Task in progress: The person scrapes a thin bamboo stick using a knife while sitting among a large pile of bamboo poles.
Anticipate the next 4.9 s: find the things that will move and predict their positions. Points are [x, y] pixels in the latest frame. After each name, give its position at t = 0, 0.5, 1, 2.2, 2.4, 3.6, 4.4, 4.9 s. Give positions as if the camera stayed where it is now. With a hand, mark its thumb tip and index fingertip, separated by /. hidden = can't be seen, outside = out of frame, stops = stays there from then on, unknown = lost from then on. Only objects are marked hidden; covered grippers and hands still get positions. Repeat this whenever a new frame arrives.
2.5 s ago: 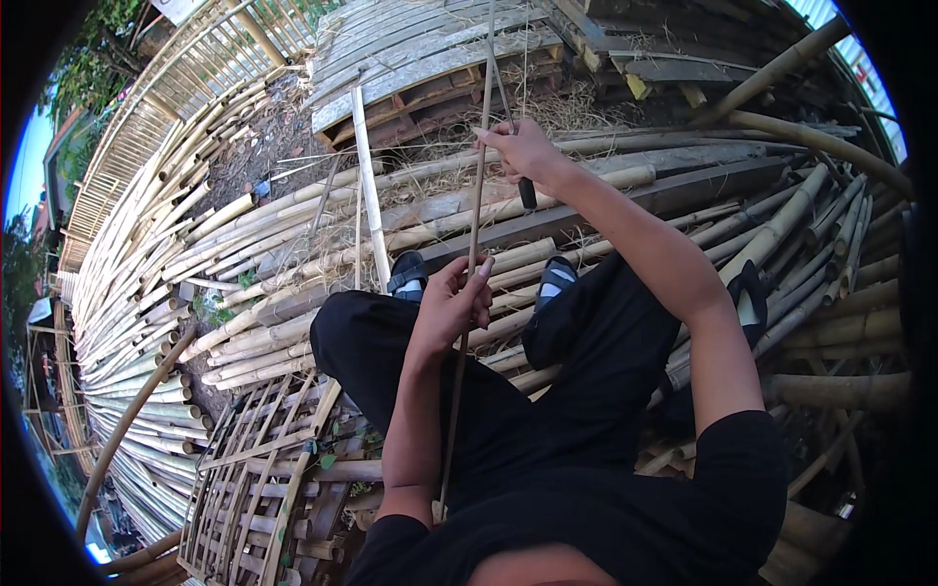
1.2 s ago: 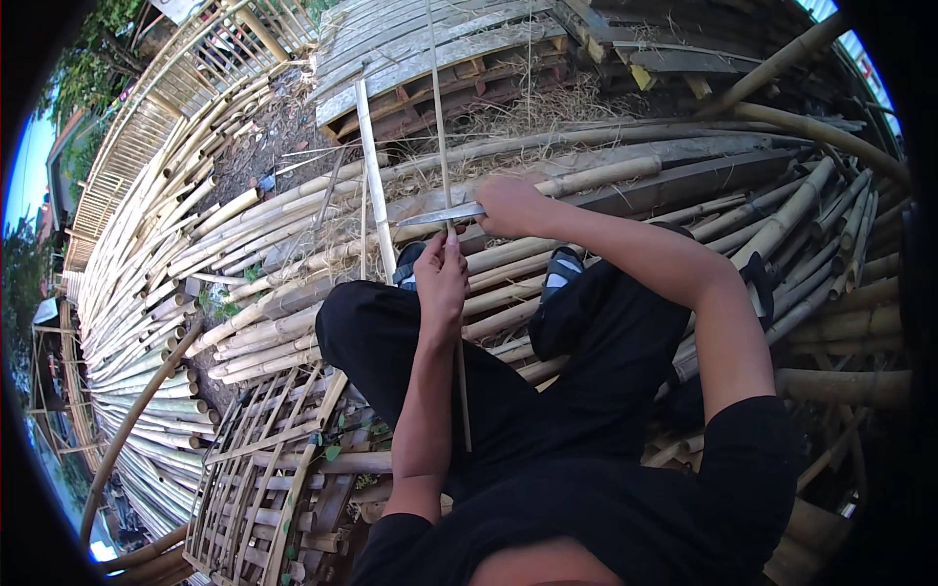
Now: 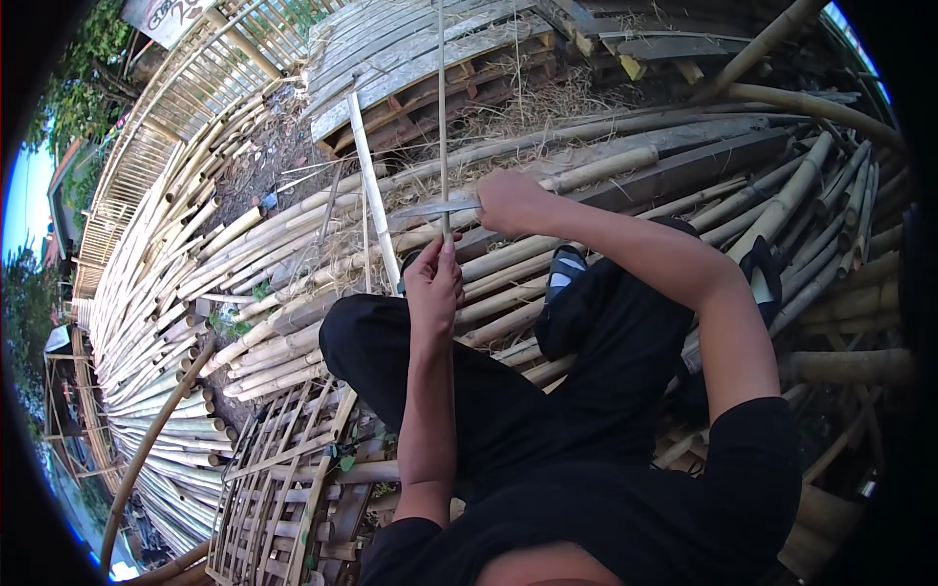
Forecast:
thin bamboo stick: [447, 231] [457, 236] [472, 234] [461, 238] [454, 234] [447, 226] [439, 228] [439, 235]
black-handled knife: [466, 204] [499, 102] [511, 99] [508, 102] [476, 189] [477, 163] [464, 237] [491, 115]
left hand: [449, 242]/[461, 237] [458, 259]/[472, 256] [474, 256]/[486, 251] [462, 258]/[478, 253] [454, 249]/[471, 241] [455, 242]/[471, 236] [455, 251]/[462, 264] [453, 254]/[461, 242]
right hand: [488, 203]/[493, 195] [513, 123]/[519, 123] [477, 105]/[485, 124] [516, 125]/[524, 126] [490, 190]/[500, 186] [463, 189]/[483, 191] [480, 247]/[491, 234] [501, 139]/[514, 143]

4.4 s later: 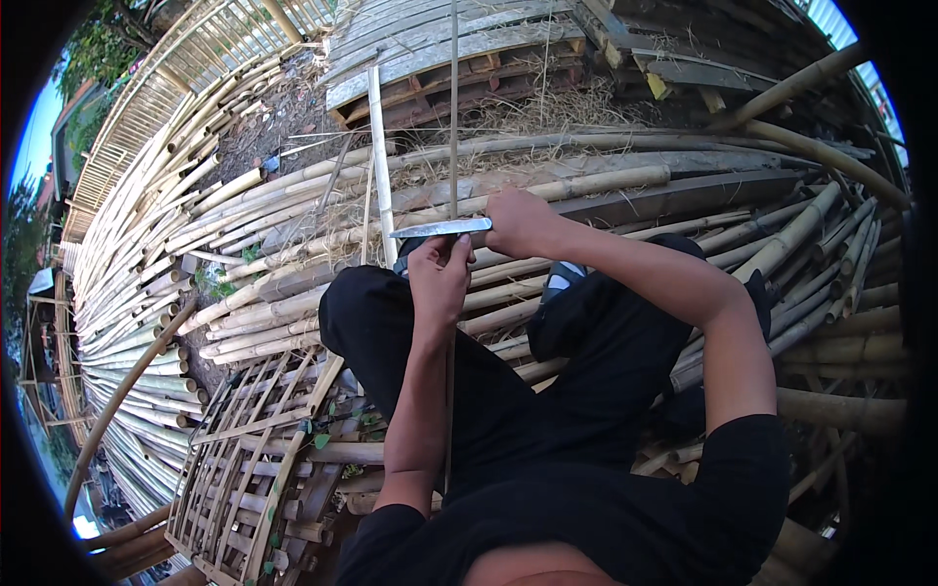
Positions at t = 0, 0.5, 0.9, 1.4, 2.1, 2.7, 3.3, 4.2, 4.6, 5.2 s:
thin bamboo stick: [453, 212] [453, 219] [460, 200] [467, 213] [465, 216] [462, 215] [462, 218] [471, 226] [472, 224] [461, 222]
black-handled knife: [475, 226] [520, 109] [484, 213] [567, 84] [494, 162] [497, 155] [496, 172] [518, 127] [508, 146] [558, 94]
left hand: [466, 237]/[471, 251] [465, 240]/[474, 229] [465, 235]/[466, 216] [471, 242]/[473, 222] [472, 228]/[482, 221] [466, 233]/[471, 220] [468, 239]/[472, 224] stops
right hand: [490, 238]/[501, 226] [526, 134]/[538, 140] [501, 217]/[512, 212] [553, 97]/[566, 117] [469, 171]/[504, 195] [511, 172]/[520, 172] [511, 171]/[522, 167] [528, 151]/[539, 149] [523, 151]/[533, 150] [539, 100]/[555, 116]

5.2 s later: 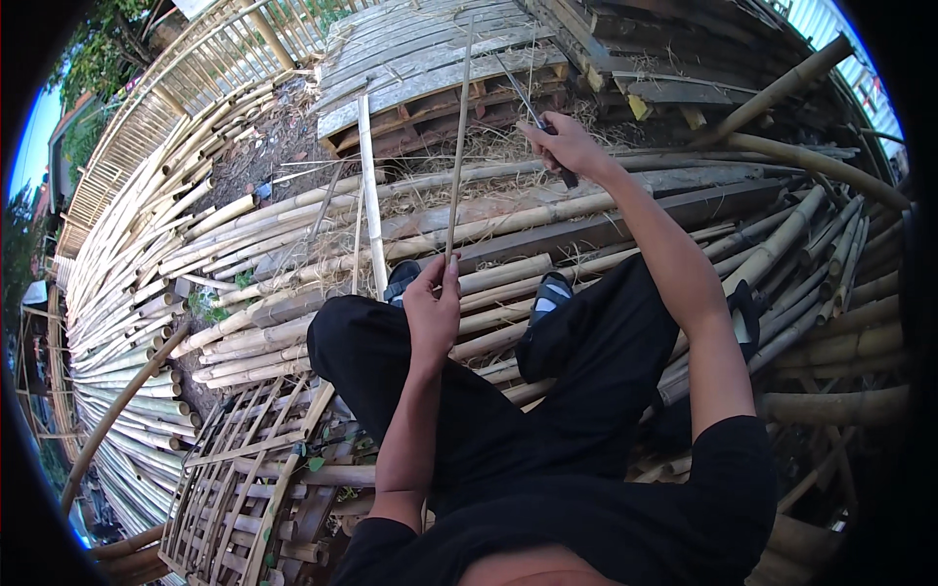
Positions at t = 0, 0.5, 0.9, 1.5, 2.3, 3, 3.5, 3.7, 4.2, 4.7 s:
thin bamboo stick: [448, 249] [458, 247] [452, 248] [473, 252] [468, 249] [455, 232] [434, 235] stops
black-handled knife: [539, 122] [518, 114] [505, 113] [519, 113] [501, 130] [484, 165] stops
left hand: [455, 265]/[459, 256] [461, 267]/[468, 261] [457, 267]/[462, 256] [480, 273]/[486, 268] [456, 258]/[468, 261] [457, 248]/[462, 244] [437, 251]/[437, 245] stops
right hand: [521, 128]/[537, 143] [521, 114]/[523, 142] [508, 114]/[510, 143] [505, 114]/[513, 136] [484, 138]/[495, 156] [471, 181]/[470, 186] [475, 201]/[456, 183] stops

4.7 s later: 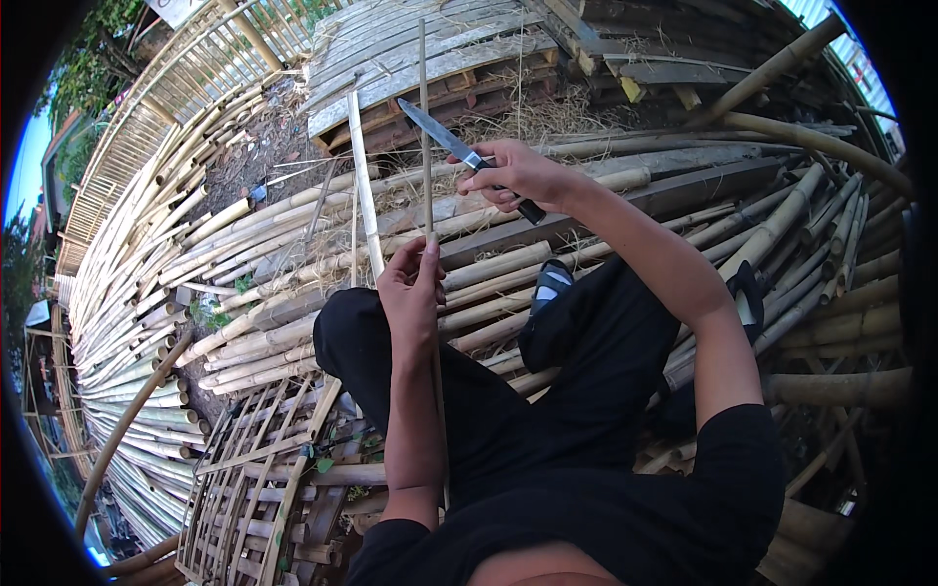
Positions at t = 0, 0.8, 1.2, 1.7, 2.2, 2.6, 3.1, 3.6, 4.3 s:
thin bamboo stick: [429, 229] [428, 230] [427, 229] [428, 228] [427, 229] [427, 230] [426, 231] [407, 230] [401, 234]
black-handled knife: [472, 158] [470, 160] [467, 164] [468, 162] [473, 158] [476, 154] [477, 152] [469, 165] [459, 194]
left hand: [434, 244]/[434, 240] [433, 244]/[433, 241] [432, 244]/[432, 241] [432, 245]/[429, 239] [430, 246]/[429, 241] [430, 246]/[429, 241] [430, 246]/[429, 241] [412, 242]/[425, 246] [400, 241]/[417, 243]
right hand: [467, 190]/[453, 170] [470, 193]/[453, 168] [467, 194]/[458, 176] [461, 195]/[454, 170] [468, 189]/[458, 162] [468, 173]/[461, 160] [464, 178]/[455, 150] [457, 200]/[449, 168] [446, 228]/[443, 194]

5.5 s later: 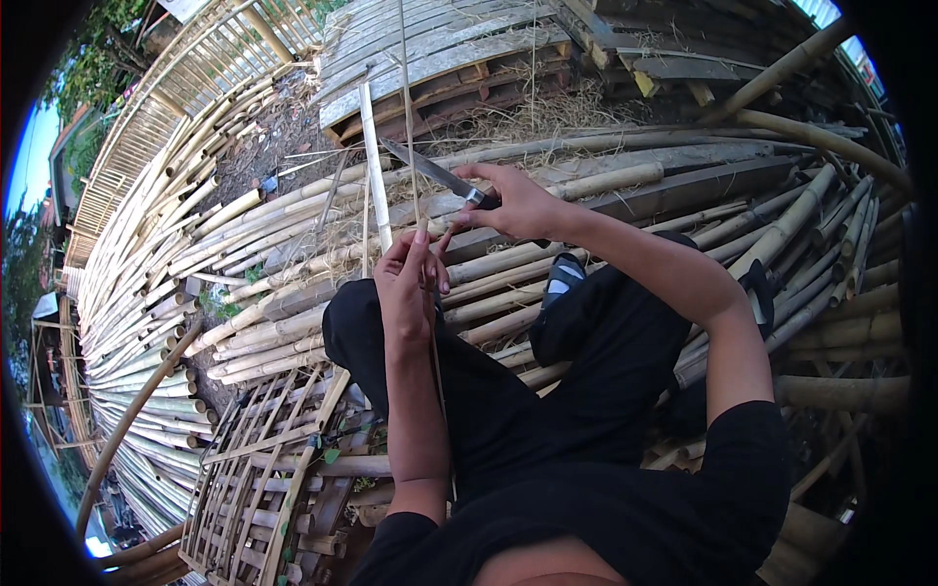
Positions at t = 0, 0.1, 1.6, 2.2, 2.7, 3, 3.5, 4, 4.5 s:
thin bamboo stick: [419, 224] [421, 224] [412, 227] [423, 223] [406, 226] [406, 226] [407, 225] [420, 223] [440, 227]
black-handled knife: [469, 192] [470, 195] [463, 209] [457, 218] [475, 194] [475, 195] [482, 186] [702, 193] [702, 236]
left hand: [419, 232]/[433, 238] [421, 232]/[435, 238] [412, 233]/[427, 232] [423, 233]/[440, 234] [405, 236]/[422, 238] [405, 235]/[422, 237] [408, 234]/[422, 236] [419, 239]/[439, 242] [445, 238]/[452, 238]
right hand: [459, 220]/[451, 178] [461, 218]/[453, 177] [453, 250]/[451, 188] [447, 257]/[449, 188] [463, 232]/[457, 186] [464, 236]/[451, 193] [469, 221]/[458, 185] [680, 200]/[656, 197] [695, 261]/[675, 250]

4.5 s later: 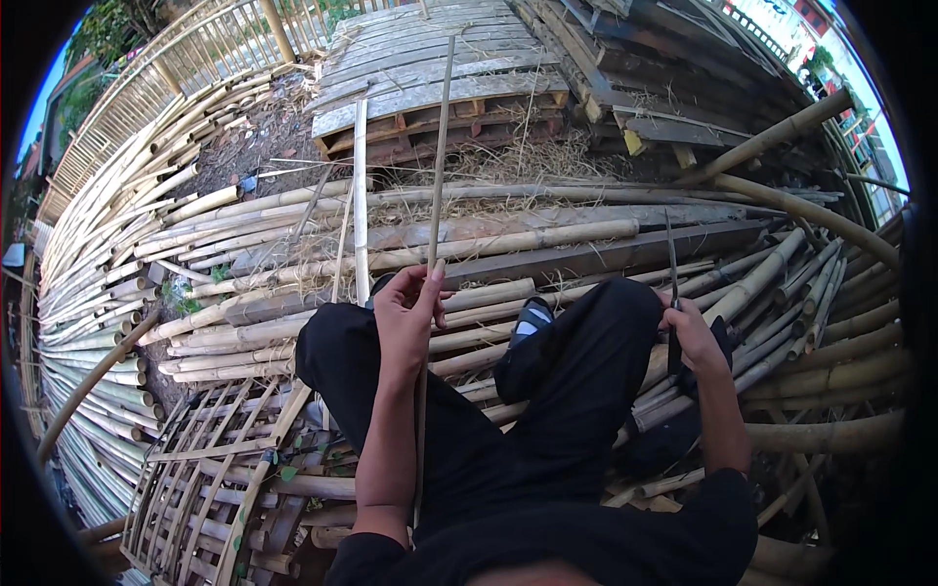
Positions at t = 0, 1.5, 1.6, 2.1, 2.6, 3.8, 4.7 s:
thin bamboo stick: [432, 261] [466, 263] [463, 262] [458, 268] [451, 270] stops
black-handled knife: [674, 293] [494, 185] [485, 199] [488, 189] [482, 203] [482, 204] [465, 234]
left hand: [437, 273]/[441, 273] [463, 275]/[468, 275] [461, 265]/[472, 264] [466, 268]/[472, 269] [457, 268]/[470, 274] [458, 275]/[466, 278] [456, 276]/[464, 277]
right hand: [665, 316]/[647, 304] [474, 198]/[481, 207] [472, 208]/[476, 219] [494, 188]/[507, 205] [488, 196]/[505, 208] [479, 214]/[499, 225] [471, 231]/[491, 241]

